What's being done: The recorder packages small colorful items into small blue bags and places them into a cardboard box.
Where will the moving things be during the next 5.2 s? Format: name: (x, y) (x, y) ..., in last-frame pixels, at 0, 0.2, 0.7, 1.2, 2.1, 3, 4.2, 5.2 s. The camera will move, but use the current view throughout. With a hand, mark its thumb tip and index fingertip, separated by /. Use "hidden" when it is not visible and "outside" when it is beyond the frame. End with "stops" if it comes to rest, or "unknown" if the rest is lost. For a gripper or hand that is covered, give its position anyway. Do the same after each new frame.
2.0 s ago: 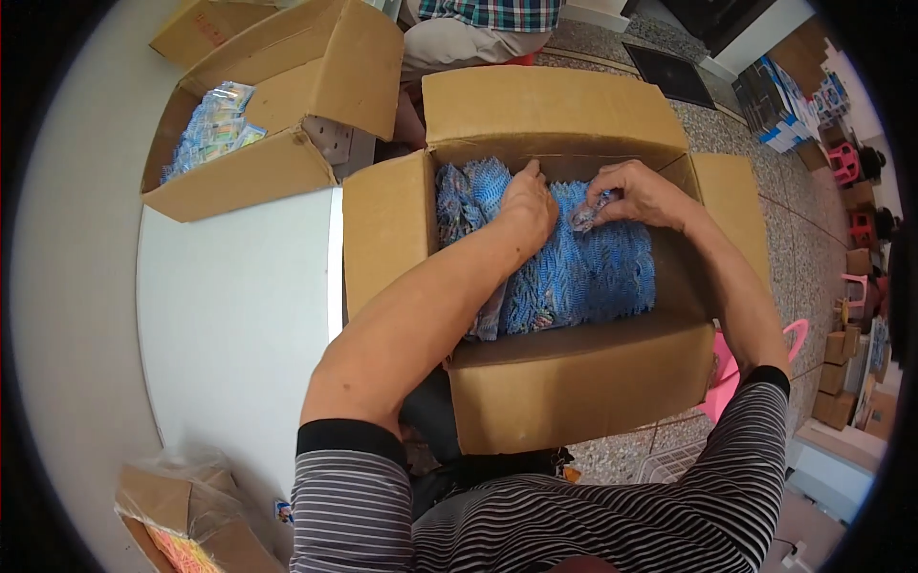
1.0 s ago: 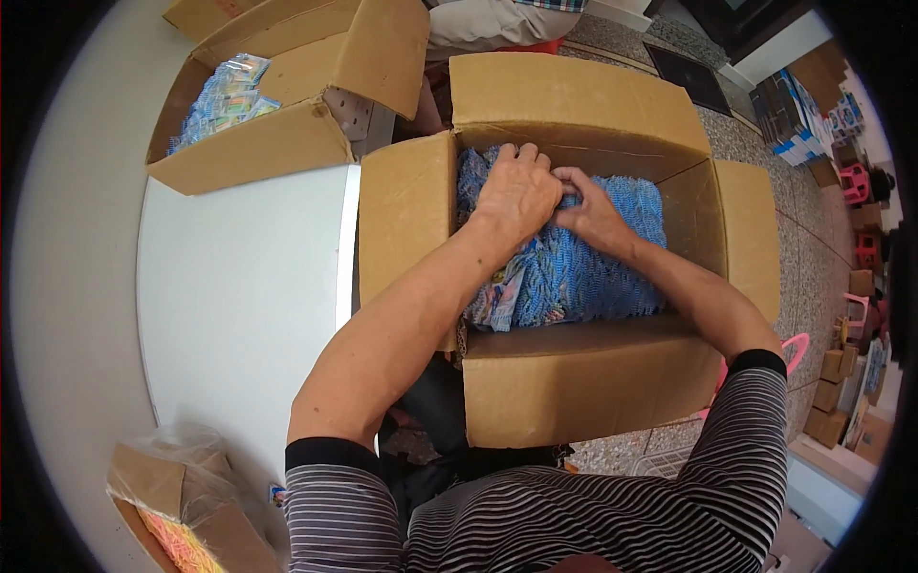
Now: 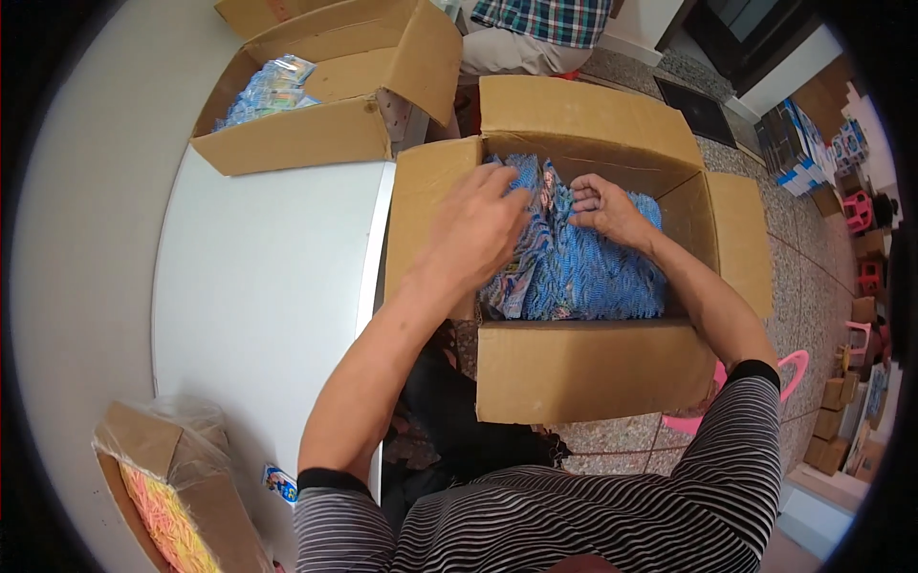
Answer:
small blue printed bag: (281, 484) (281, 484) (281, 484) (281, 484) (292, 473) (268, 535) (288, 480) (314, 506)
bunch of yellow and pink sticks: hidden hidden hidden hidden hidden (109, 490) (280, 397) (258, 504)
left hand: (518, 219)/(522, 198) (404, 335)/(397, 315) (324, 521)/(323, 516) (288, 485)/(291, 490) (287, 466)/(291, 470) (276, 526)/(270, 525) (280, 477)/(285, 477) (313, 508)/(323, 499)
right hand: (572, 222)/(570, 189) (581, 208)/(581, 181) (446, 382)/(430, 371) (278, 464)/(278, 454) (143, 474)/(138, 465) (115, 495)/(126, 487) (275, 406)/(278, 398) (240, 491)/(246, 501)

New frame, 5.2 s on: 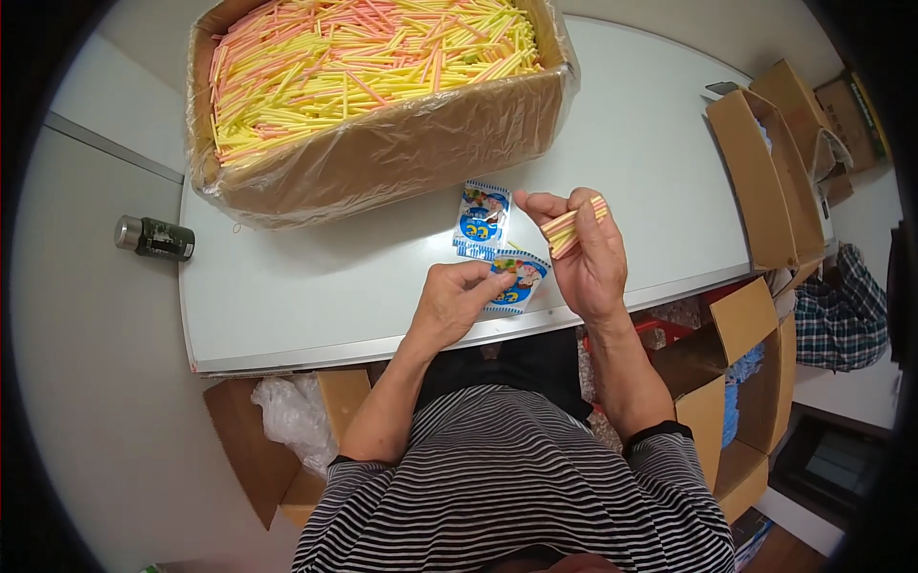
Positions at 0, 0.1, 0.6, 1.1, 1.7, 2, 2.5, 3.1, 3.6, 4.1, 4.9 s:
small blue printed bag: (514, 279) (512, 281) (525, 303) (517, 308) (513, 303) (517, 295) (510, 290) (603, 241) stops
small blue printed bag: (483, 215) (483, 215) (483, 215) (483, 215) (483, 215) (483, 215) (483, 215) (483, 215) (477, 221) (467, 224) (450, 233)
bunch of yellow and pink sticks: (572, 226) (571, 227) (570, 234) (542, 258) (538, 258) (539, 247) hidden hidden hidden hidden hidden
left hand: (507, 279)/(509, 284) (505, 276)/(507, 284) (513, 292)/(515, 304) (509, 289)/(517, 294) (506, 287)/(512, 282) (508, 285)/(512, 274) (506, 279)/(507, 263) (473, 216)/(443, 211) (476, 215)/(466, 222) (461, 219)/(457, 214) (455, 236)/(453, 231)
right hand: (594, 202)/(568, 206) (592, 201)/(566, 205) (591, 210)/(565, 218) (552, 242)/(532, 249) (541, 243)/(525, 248) (543, 237)/(525, 240) (523, 239)/(496, 236) (600, 228)/(598, 227) (598, 68)/(600, 58) outside outside

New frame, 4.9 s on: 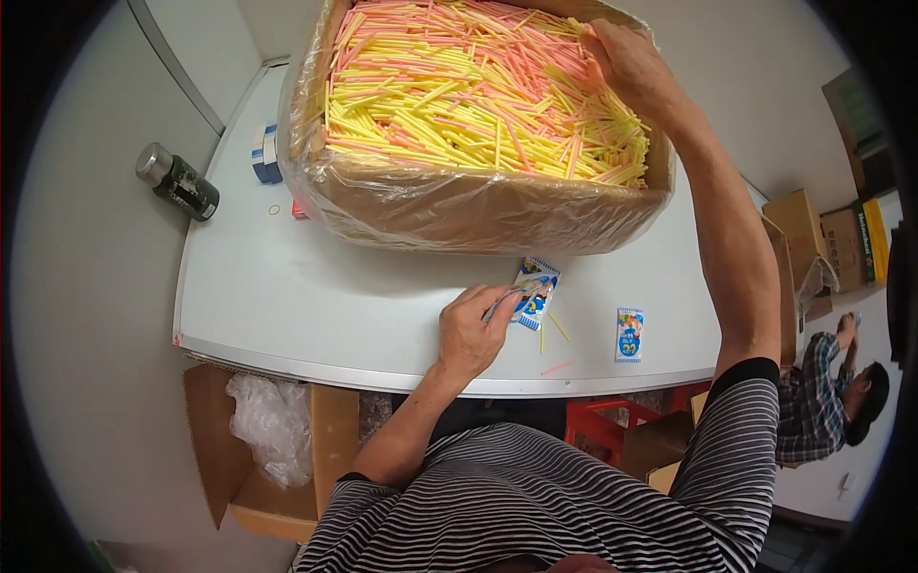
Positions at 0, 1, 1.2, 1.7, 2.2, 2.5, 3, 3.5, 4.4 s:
small blue printed bag: (522, 298) (554, 335) (556, 337) (560, 336) (583, 322) (613, 321) (622, 326) stops
small blue printed bag: hidden (549, 290) (549, 290) (549, 290) (549, 290) (549, 290) (540, 292) (531, 287) (516, 280)
bunch of yellow and pink sticks: (592, 60) (627, 285) (606, 295) (592, 310) hidden hidden hidden hidden hidden
bunch of mostly pink sticks: hidden hidden hidden hidden hidden hidden hidden (531, 63) (610, 49)
left hand: (515, 299)/(512, 293) (542, 333)/(540, 335) (547, 334)/(544, 337) (555, 334)/(556, 328) (556, 323)/(545, 314) (528, 287)/(502, 277) (521, 281)/(511, 281) (525, 287)/(521, 282) (489, 277)/(490, 272)
right hand: (587, 39)/(596, 43) (634, 279)/(611, 282) (615, 286)/(591, 288) (609, 285)/(580, 300) (586, 320)/(581, 306) (611, 316)/(620, 302) (613, 99)/(614, 90) (523, 60)/(538, 53) (606, 46)/(599, 69)

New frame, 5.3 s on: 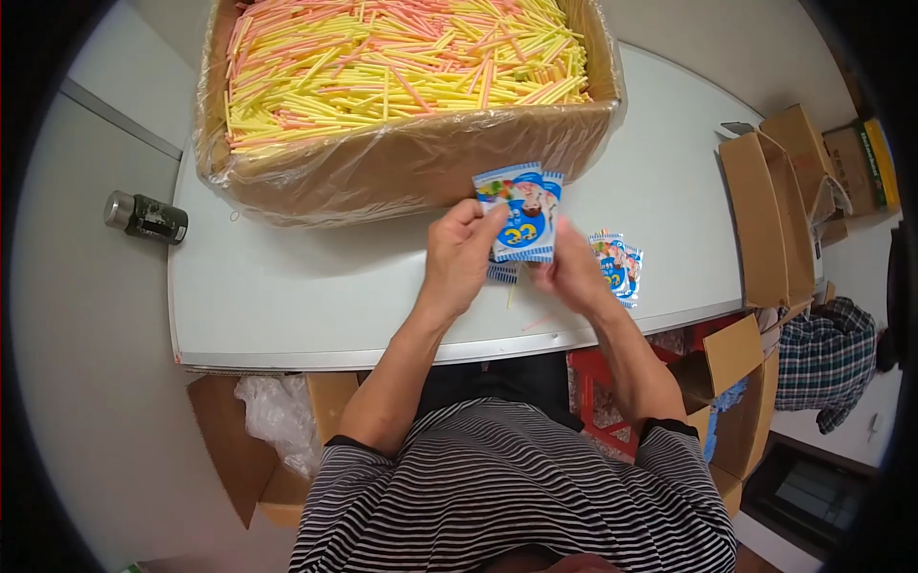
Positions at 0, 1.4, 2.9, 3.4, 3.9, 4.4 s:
small blue printed bag: (515, 212) (472, 239) (546, 299) (549, 294) stops
small blue printed bag: (548, 215) (480, 243) stops
bunch of mostly pink sticks: hidden (579, 229) (582, 251) (565, 248) (552, 254) (559, 245)
left hand: (505, 213)/(513, 217) (448, 237)/(449, 235) (526, 291)/(526, 299) (531, 290)/(534, 283) (529, 286)/(532, 276) (526, 278)/(528, 274)
right hand: (544, 224)/(537, 249) (593, 208)/(585, 201) (588, 239)/(577, 228) (580, 222)/(553, 215) (561, 229)/(531, 236) (575, 211)/(559, 195)

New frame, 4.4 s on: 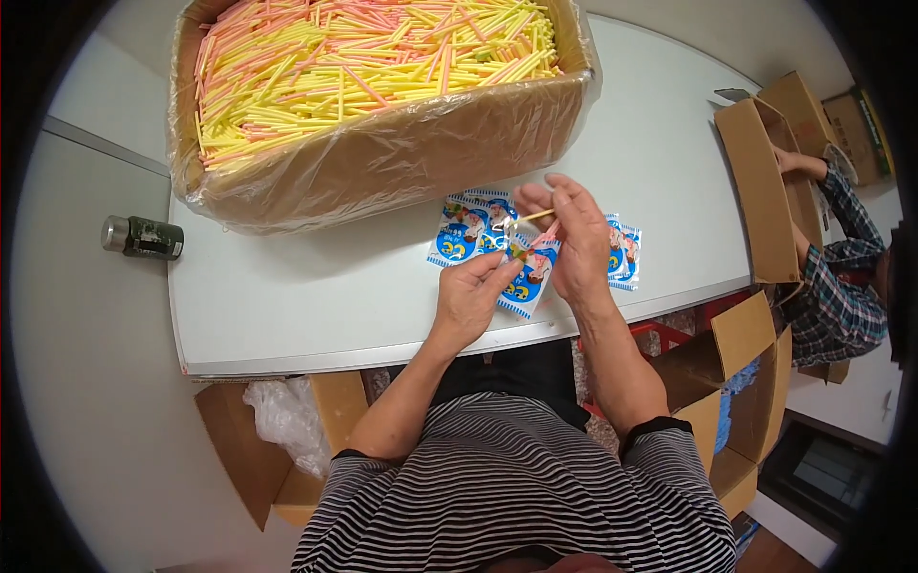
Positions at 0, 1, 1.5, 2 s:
small blue printed bag: (528, 278) (517, 273) (528, 262) (600, 254)
left hand: (514, 267)/(518, 263) (509, 270)/(514, 259) (510, 251)/(510, 245) (467, 233)/(443, 226)
right hand: (558, 194)/(542, 178) (532, 214)/(514, 197) (536, 255)/(531, 244) (608, 234)/(619, 229)

